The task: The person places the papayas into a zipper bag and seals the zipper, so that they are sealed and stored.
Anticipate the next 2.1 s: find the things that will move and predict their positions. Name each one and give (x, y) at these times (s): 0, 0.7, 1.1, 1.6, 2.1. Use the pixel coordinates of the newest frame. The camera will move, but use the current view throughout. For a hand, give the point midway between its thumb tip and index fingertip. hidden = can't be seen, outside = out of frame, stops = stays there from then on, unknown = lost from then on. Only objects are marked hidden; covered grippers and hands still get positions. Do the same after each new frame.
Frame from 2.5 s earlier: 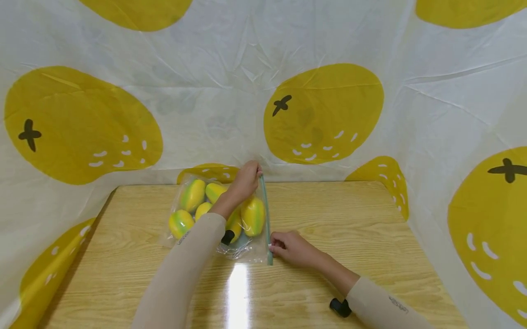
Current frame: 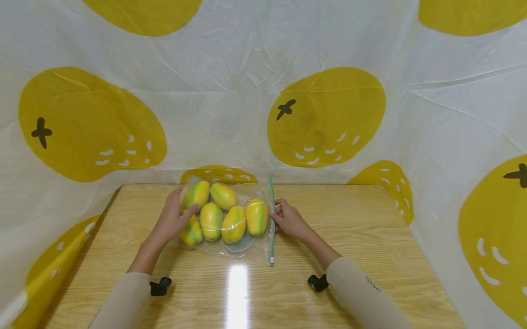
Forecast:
clear zipper bag of yellow papayas: (226, 218) (230, 217) (248, 215) (267, 215) (270, 213)
left hand: (193, 195) (198, 204) (218, 206) (237, 207) (240, 203)
right hand: (276, 211) (279, 210) (297, 207) (316, 205) (318, 202)

